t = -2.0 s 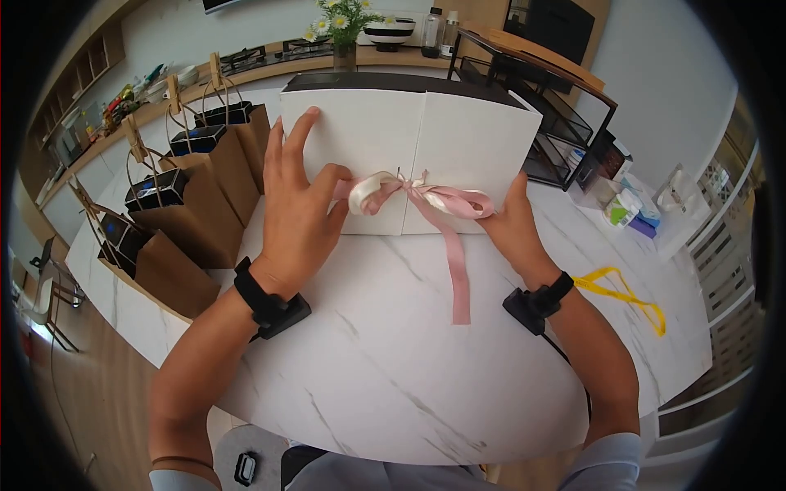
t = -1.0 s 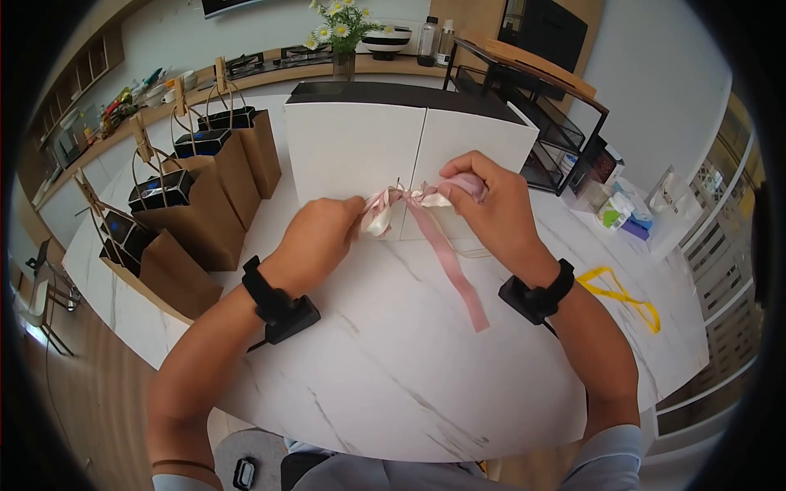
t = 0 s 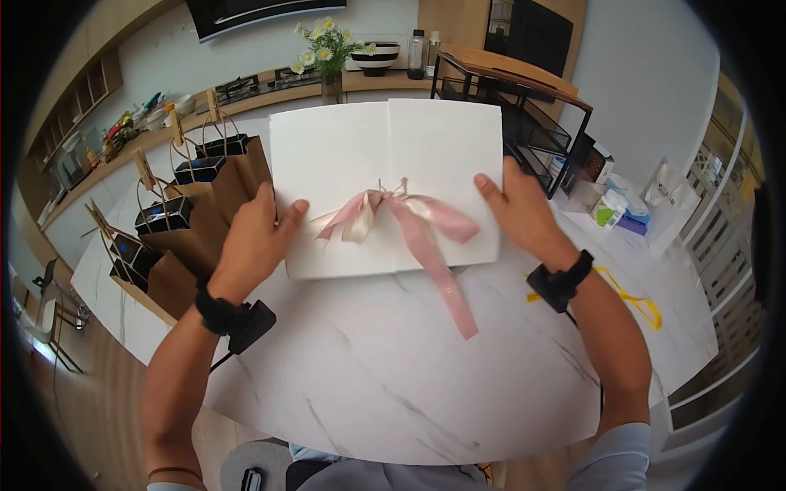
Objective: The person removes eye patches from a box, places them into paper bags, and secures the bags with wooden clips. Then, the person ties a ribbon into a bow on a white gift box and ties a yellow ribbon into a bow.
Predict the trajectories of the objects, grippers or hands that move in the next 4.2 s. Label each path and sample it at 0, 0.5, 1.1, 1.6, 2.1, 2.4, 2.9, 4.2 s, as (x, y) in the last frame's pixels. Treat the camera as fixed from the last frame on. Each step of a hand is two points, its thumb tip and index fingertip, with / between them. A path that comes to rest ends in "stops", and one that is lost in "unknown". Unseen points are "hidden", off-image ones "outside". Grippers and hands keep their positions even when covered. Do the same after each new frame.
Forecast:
white gift box: (388, 187) (396, 272) (397, 266) stops
pink and cream ribbon bow: (395, 209) (395, 209) (396, 255) stops
left hand: (301, 203)/(277, 209) (308, 254)/(276, 283) (343, 272)/(338, 254) (337, 289)/(325, 279) (322, 278)/(325, 272) (358, 323)/(369, 306) (372, 325)/(367, 309) (326, 308)/(326, 306)
right hand: (479, 176)/(498, 178) (482, 233)/(501, 239) (427, 249)/(417, 218) (434, 219)/(418, 206) (362, 256)/(330, 226) (376, 220)/(384, 222) (367, 216)/(358, 195) (463, 302)/(453, 274)

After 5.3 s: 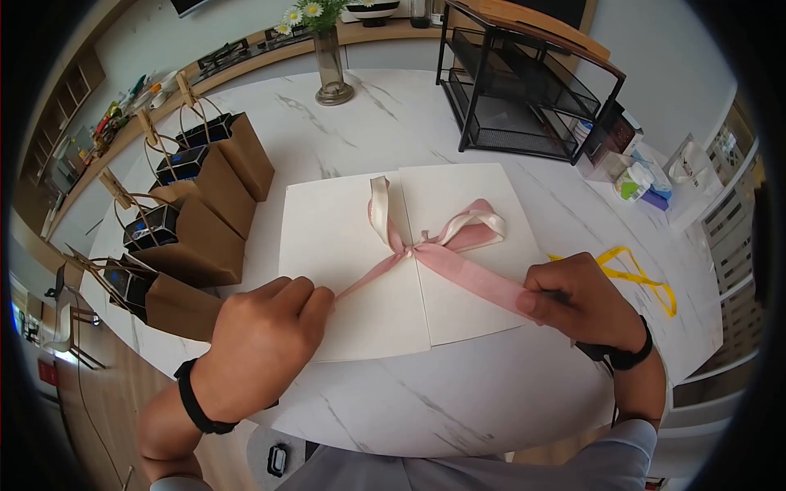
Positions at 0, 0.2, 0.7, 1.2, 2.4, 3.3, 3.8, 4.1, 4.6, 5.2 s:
pink and cream ribbon bow: (411, 250) (413, 252) (413, 251) (429, 251) (430, 257) (422, 252) (414, 252) stops
left hand: (307, 317)/(308, 312) (309, 319)/(309, 318) (349, 309)/(346, 284) (401, 256)/(419, 238) (406, 257)/(413, 244) (400, 257)/(419, 231) (353, 208)/(385, 181) (360, 201)/(369, 180) (349, 199)/(351, 182) (340, 210)/(339, 193)
right hand: (518, 303)/(540, 309) (523, 300)/(547, 307) (516, 321)/(533, 322) (535, 314)/(548, 318) (571, 331)/(544, 335) (547, 319)/(540, 323) (548, 274)/(537, 270) (430, 180)/(414, 167) (408, 193)/(391, 178) (431, 183)/(425, 171)

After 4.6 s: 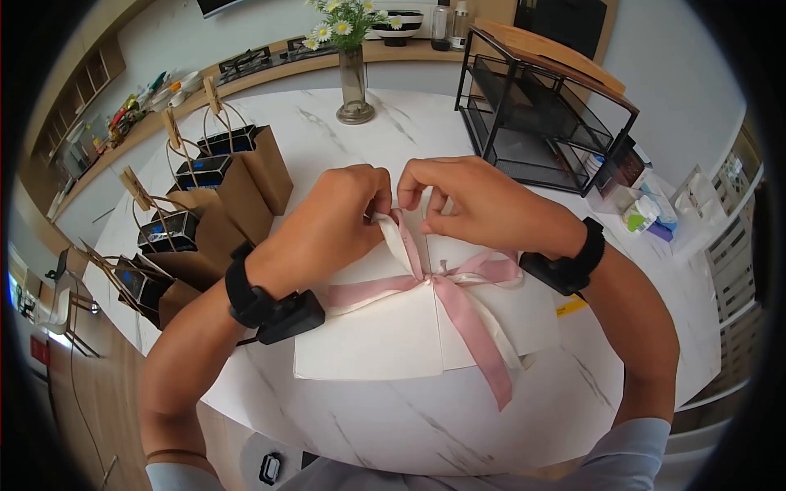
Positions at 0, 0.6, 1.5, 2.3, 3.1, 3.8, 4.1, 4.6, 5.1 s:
pink and cream ribbon bow: (430, 277) (429, 277) (458, 286) (449, 285) (435, 279) (431, 279) (431, 279) (442, 280) (451, 284)
left hand: (374, 224)/(376, 208) (365, 235)/(365, 218) (423, 281)/(431, 270) (422, 285)/(438, 273) (364, 283)/(359, 263) (366, 280)/(367, 266) (358, 283)/(364, 272) (392, 292)/(408, 265) (424, 281)/(433, 273)
right hand: (431, 224)/(416, 208) (455, 217)/(449, 204) (512, 327)/(526, 327) (540, 364)/(552, 359) (546, 339)/(557, 333) (506, 345)/(505, 306) (503, 345)/(491, 313) (476, 339)/(485, 326) (502, 336)/(517, 333)

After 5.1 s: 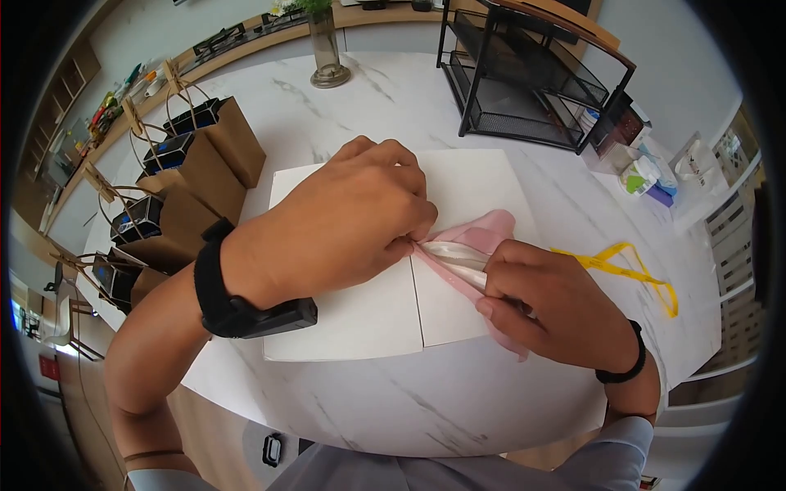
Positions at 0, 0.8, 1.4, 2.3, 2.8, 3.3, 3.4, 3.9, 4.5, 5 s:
pink and cream ribbon bow: (427, 248) (426, 247) (412, 244) (399, 251) (401, 254) (407, 248) (404, 249) (406, 253) stops
left hand: (397, 246)/(406, 237) (391, 245)/(407, 233) (315, 251)/(322, 204) (306, 281)/(314, 272) (294, 312)/(306, 300) (317, 320)/(314, 297) (328, 323)/(322, 310) (321, 320)/(322, 321) (300, 345)/(305, 339) (287, 359)/(292, 351)
right hand: (489, 307)/(507, 304) (515, 330)/(533, 324) (542, 247)/(544, 240) (407, 236)/(409, 234) (411, 229)/(413, 234) (406, 232)/(416, 235) (399, 235)/(411, 236) (403, 239)/(410, 233) (404, 236)/(404, 235) (403, 233)/(406, 233)

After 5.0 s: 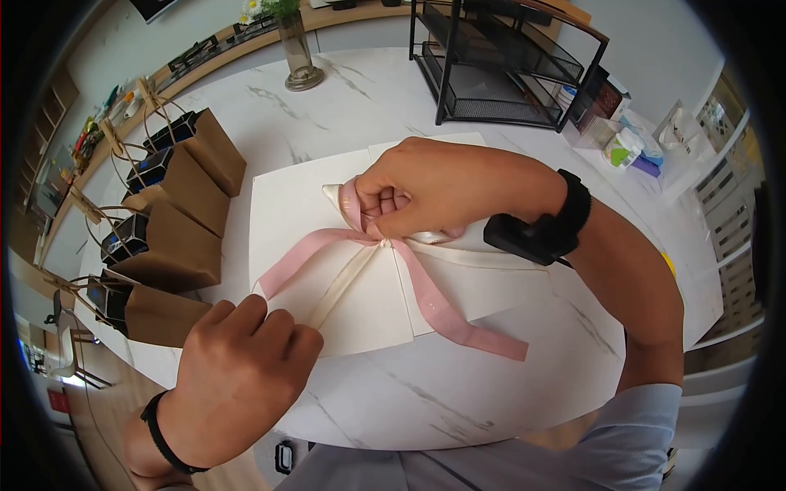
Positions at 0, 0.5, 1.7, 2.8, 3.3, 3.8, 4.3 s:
pink and cream ribbon bow: (388, 244) (389, 236) (397, 225) (383, 230) (389, 223) (391, 223) (384, 226)
left hand: (280, 360)/(283, 352) (313, 211)/(327, 178) (364, 292)/(412, 255) (324, 209)/(336, 178) (345, 253)/(352, 233) (337, 275)/(344, 250) (325, 251)/(335, 223)
right hand: (382, 223)/(386, 223) (399, 177)/(370, 166) (454, 223)/(427, 191) (472, 168)/(429, 135) (418, 176)/(413, 164) (424, 173)/(400, 164) (460, 183)/(444, 157)

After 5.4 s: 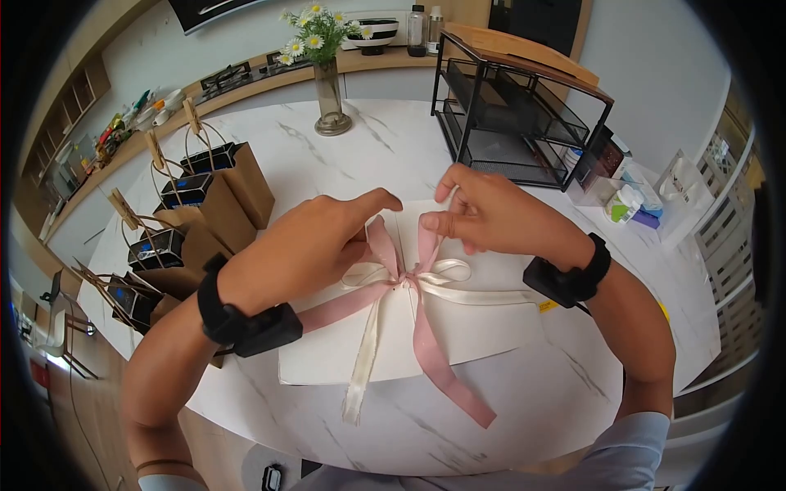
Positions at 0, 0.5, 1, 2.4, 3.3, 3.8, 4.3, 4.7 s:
pink and cream ribbon bow: (408, 279) (408, 279) (406, 279) (412, 278) (407, 286) stops
left hand: (361, 246)/(380, 223) (374, 238)/(382, 217) (364, 235)/(359, 222) (383, 301)/(386, 276) (350, 335)/(366, 319) (384, 402)/(392, 389) (382, 429)/(389, 412) (378, 359)/(376, 302)
right hand: (430, 226)/(446, 212) (426, 233)/(418, 213) (438, 232)/(449, 213) (449, 255)/(448, 247) (444, 338)/(434, 303) (451, 392)/(433, 367) (487, 366)/(483, 357) (461, 345)/(447, 302)

